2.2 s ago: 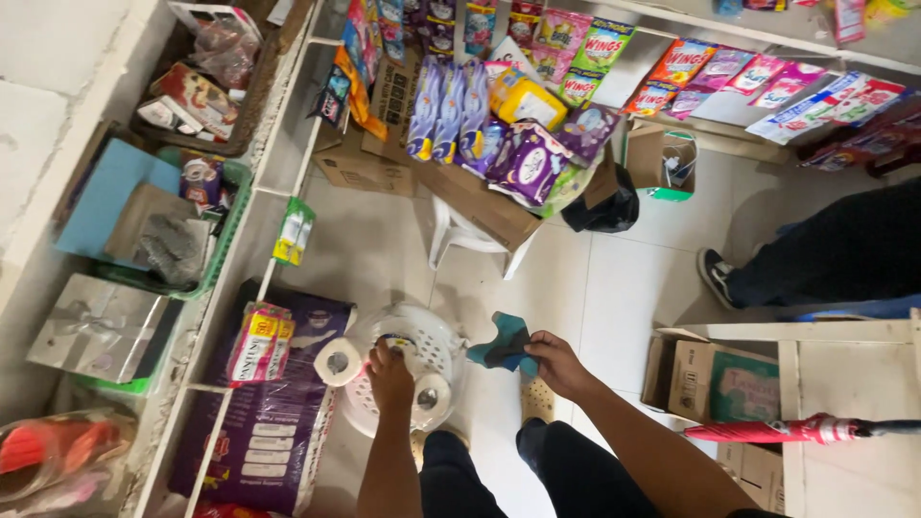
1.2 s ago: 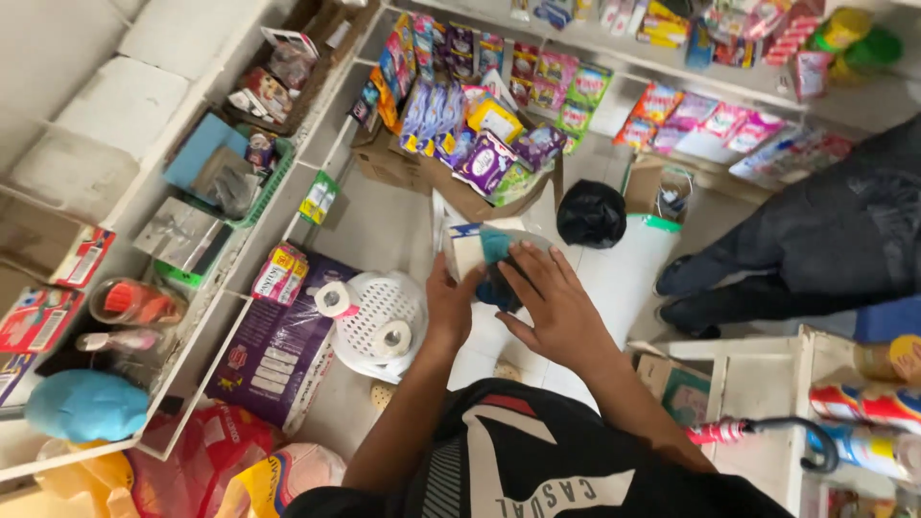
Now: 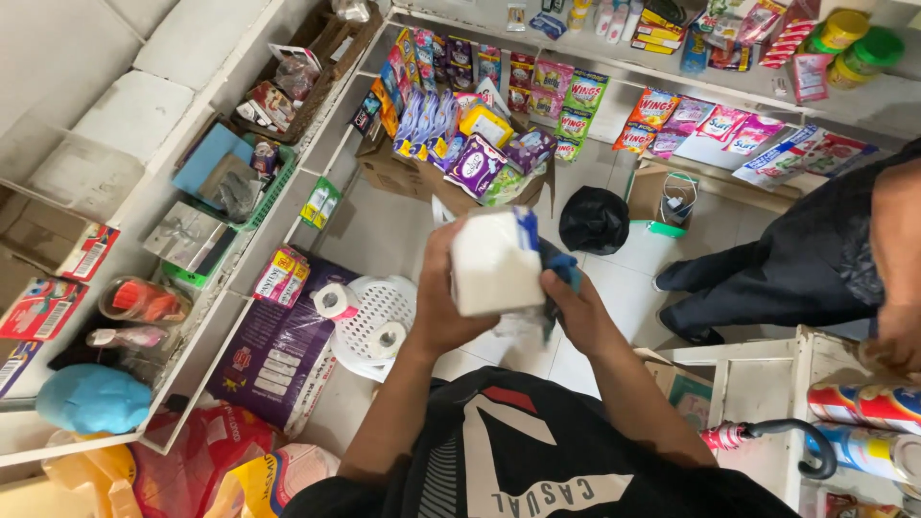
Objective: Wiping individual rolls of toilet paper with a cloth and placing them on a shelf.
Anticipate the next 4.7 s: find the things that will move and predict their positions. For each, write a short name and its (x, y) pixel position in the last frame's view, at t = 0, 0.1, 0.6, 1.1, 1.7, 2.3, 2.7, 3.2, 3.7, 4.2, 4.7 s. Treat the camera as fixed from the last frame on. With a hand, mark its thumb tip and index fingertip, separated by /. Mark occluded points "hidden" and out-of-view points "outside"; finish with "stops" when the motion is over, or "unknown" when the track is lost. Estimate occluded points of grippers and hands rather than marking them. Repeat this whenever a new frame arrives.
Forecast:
wrapped toilet paper roll with blue label: (497, 262) (491, 262) (488, 280) (499, 284) (488, 281) (495, 272) (503, 269) (511, 263) (502, 257) stops
blue and gray cloth: (558, 275) (554, 255) (540, 260) (532, 278) (509, 294) (541, 264) (545, 261) (557, 263) (554, 271) (561, 267) (565, 272)
left hand: (509, 300)/(467, 217) (504, 305)/(456, 220) (485, 302)/(467, 238) (503, 293)/(494, 239) (503, 276)/(502, 244) (496, 288)/(495, 264) (511, 288)/(480, 242) (528, 300)/(471, 235) (504, 284)/(455, 233) (500, 286)/(458, 245) (495, 282)/(466, 258)
right hand: (535, 265)/(529, 282) (545, 281)/(538, 230) (523, 307)/(524, 228) (509, 312)/(519, 238) (486, 326)/(496, 264) (498, 304)/(521, 229) (511, 294)/(528, 230) (534, 282)/(537, 242) (526, 282)/(532, 240) (534, 272)/(544, 253) (539, 273)/(551, 262)

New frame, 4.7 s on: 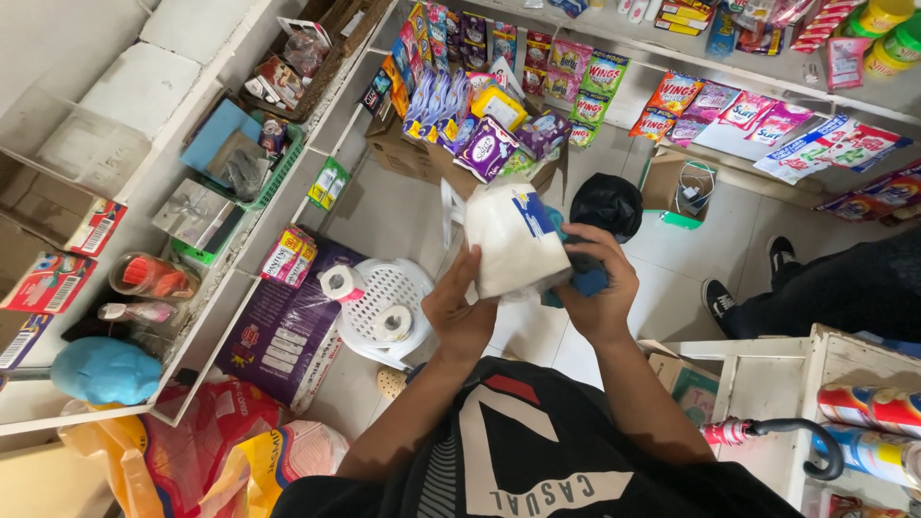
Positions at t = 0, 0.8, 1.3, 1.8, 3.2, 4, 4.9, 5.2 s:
wrapped toilet paper roll with blue label: (515, 240) (504, 246) (501, 256) (515, 258) (600, 303) (584, 262) (586, 278) (564, 269)
blue and gray cloth: (578, 262) (527, 277) (530, 258) (559, 243) (629, 319) (585, 275) (553, 287) (574, 283)
left hand: (506, 270)/(478, 244) (490, 255)/(494, 242) (493, 255)/(504, 258) (491, 258)/(502, 255) (604, 313)/(594, 308) (562, 257)/(591, 252) (551, 275)/(568, 280) (546, 270)/(562, 278)
right hand: (552, 262)/(565, 251) (510, 308)/(508, 264) (506, 302)/(516, 236) (523, 277)/(541, 216) (597, 330)/(635, 280) (578, 285)/(601, 230) (533, 320)/(539, 276) (574, 296)/(585, 250)

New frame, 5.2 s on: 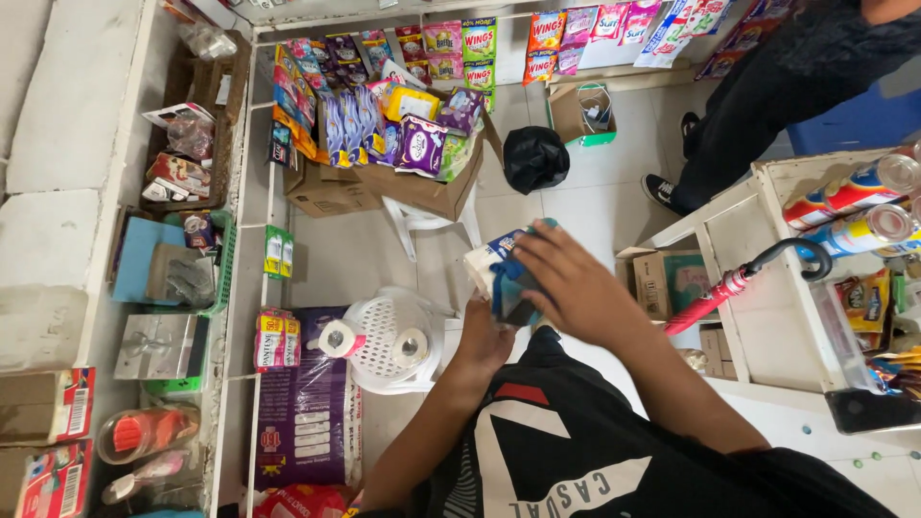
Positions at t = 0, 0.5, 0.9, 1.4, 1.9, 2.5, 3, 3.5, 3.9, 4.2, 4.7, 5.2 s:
wrapped toilet paper roll with blue label: (501, 269) (493, 257) (506, 254) (497, 265) (484, 276) (464, 266) (477, 268) (483, 269) stops
blue and gray cloth: (515, 283) (515, 273) (484, 290) (495, 292) (510, 278) (489, 286) (485, 289) (492, 285) (491, 285) (482, 291) (488, 297) (496, 288)
left hand: (485, 276)/(503, 278) (501, 313)/(503, 277) (503, 292)/(505, 263) (497, 278)/(506, 262) (482, 278)/(496, 271) (468, 271)/(466, 280) (469, 276)/(486, 266) (475, 274)/(490, 267) (477, 272)/(490, 263) (488, 275)/(488, 266) (486, 278)/(491, 269) (480, 278)/(490, 271)
right hand: (520, 295)/(512, 249) (524, 287)/(512, 252) (486, 326)/(469, 295) (495, 316)/(485, 259) (516, 291)/(512, 228) (480, 307)/(473, 243) (481, 298)/(482, 264) (486, 293)/(486, 246) (487, 303)/(484, 250) (474, 316)/(471, 267) (480, 321)/(472, 276) (488, 310)/(489, 255)

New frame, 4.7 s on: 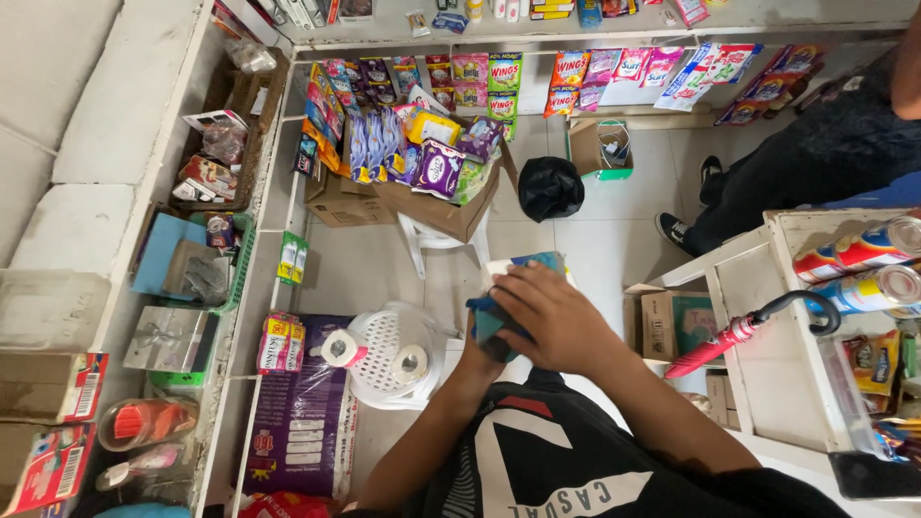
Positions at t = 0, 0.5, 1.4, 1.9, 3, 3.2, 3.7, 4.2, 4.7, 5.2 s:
wrapped toilet paper roll with blue label: (512, 282) (507, 283) (497, 282) (485, 280) (492, 278) (515, 281) (496, 303) (490, 288) (498, 282) (501, 290)
blue and gray cloth: (502, 309) (510, 301) (515, 292) (501, 294) (513, 287) (543, 273) (510, 289) (508, 298) (499, 302) (503, 304)
left hand: (501, 291)/(507, 282) (496, 290)/(507, 285) (480, 286)/(500, 284) (490, 282)/(495, 285) (490, 290)/(508, 290) (505, 295)/(491, 283) (536, 334)/(491, 268) (502, 309)/(469, 268) (482, 294)/(485, 274) (490, 297)/(478, 270)
right hand: (492, 332)/(488, 287) (501, 322)/(506, 268) (504, 321)/(509, 258) (490, 320)/(495, 253) (506, 330)/(512, 250) (534, 321)/(540, 241) (500, 331)/(509, 258) (510, 330)/(498, 267) (499, 343)/(486, 278) (486, 367)/(479, 297)

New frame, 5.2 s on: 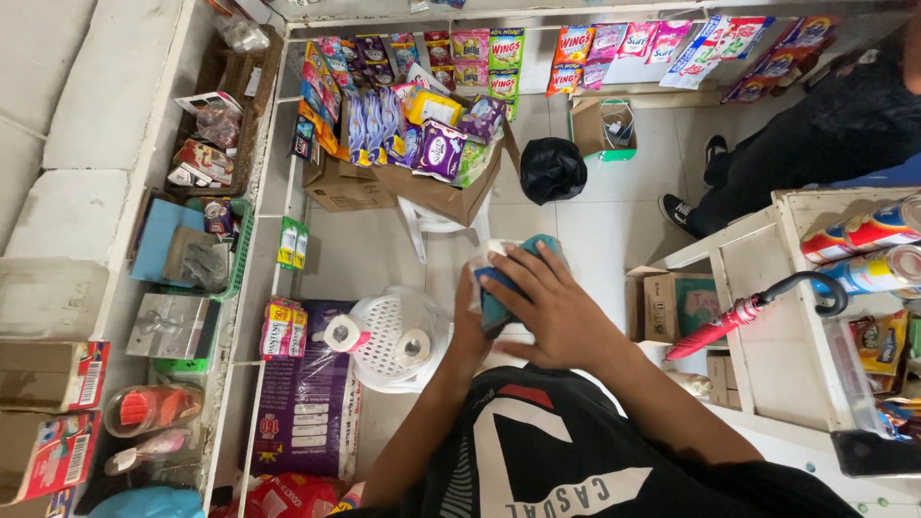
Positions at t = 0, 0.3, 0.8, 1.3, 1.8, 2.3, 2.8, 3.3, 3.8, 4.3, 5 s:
wrapped toilet paper roll with blue label: (504, 272) (485, 268) (485, 266) (485, 267) (494, 267) (504, 268) (506, 269) (502, 263) (505, 271) (507, 269) (495, 276)
blue and gray cloth: (507, 286) (515, 272) (508, 266) (507, 271) (502, 277) (499, 284) (491, 286) (475, 269) (485, 295) (486, 294) (528, 279)
left hand: (492, 280)/(480, 252) (494, 274)/(476, 248) (506, 293)/(477, 249) (513, 294)/(477, 251) (494, 264)/(486, 248) (501, 275)/(491, 258) (511, 299)/(474, 256) (483, 274)/(457, 246) (506, 294)/(478, 254) (498, 281)/(487, 263) (521, 307)/(490, 264)
right hand: (489, 350)/(481, 279) (508, 298)/(505, 246) (514, 303)/(510, 241) (510, 314)/(502, 254) (497, 324)/(491, 259) (493, 332)/(481, 269) (486, 339)/(483, 266) (488, 325)/(494, 256) (489, 327)/(491, 255) (480, 342)/(474, 274) (508, 296)/(526, 236)

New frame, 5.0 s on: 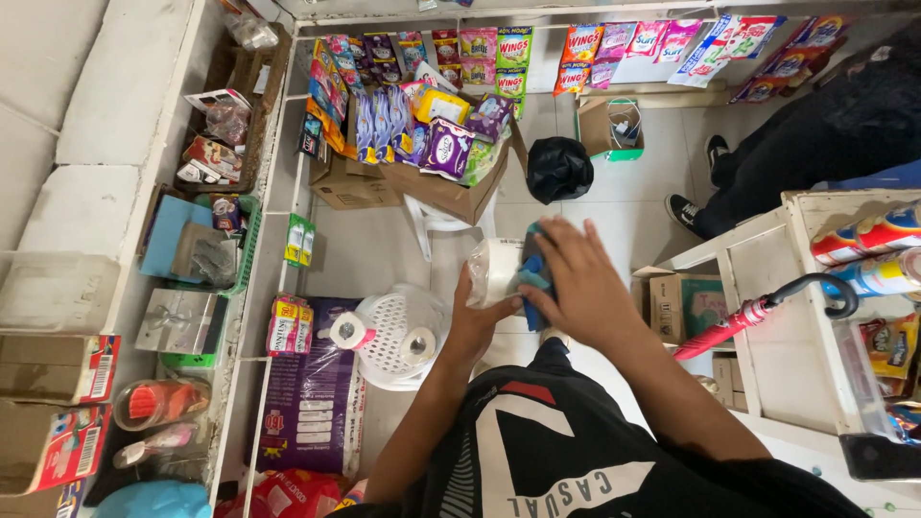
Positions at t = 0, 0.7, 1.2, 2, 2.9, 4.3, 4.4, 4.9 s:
wrapped toilet paper roll with blue label: (502, 272) (500, 274) (494, 311) (488, 286) (526, 281) (494, 272) (505, 274) (491, 280)
blue and gray cloth: (535, 275) (527, 277) (513, 304) (514, 281) (494, 296) (507, 273) (499, 290) (508, 289)
left hand: (528, 303)/(498, 260) (533, 309)/(505, 259) (481, 277)/(499, 239) (425, 315)/(447, 277) (472, 308)/(499, 257) (479, 286)/(514, 280) (480, 285)/(512, 278) (486, 289)/(505, 274)
right hand: (515, 292)/(535, 232) (511, 309)/(508, 247) (507, 349)/(488, 298) (499, 309)/(500, 244) (488, 331)/(475, 274) (496, 322)/(494, 248) (490, 340)/(479, 276) (497, 341)/(493, 270)

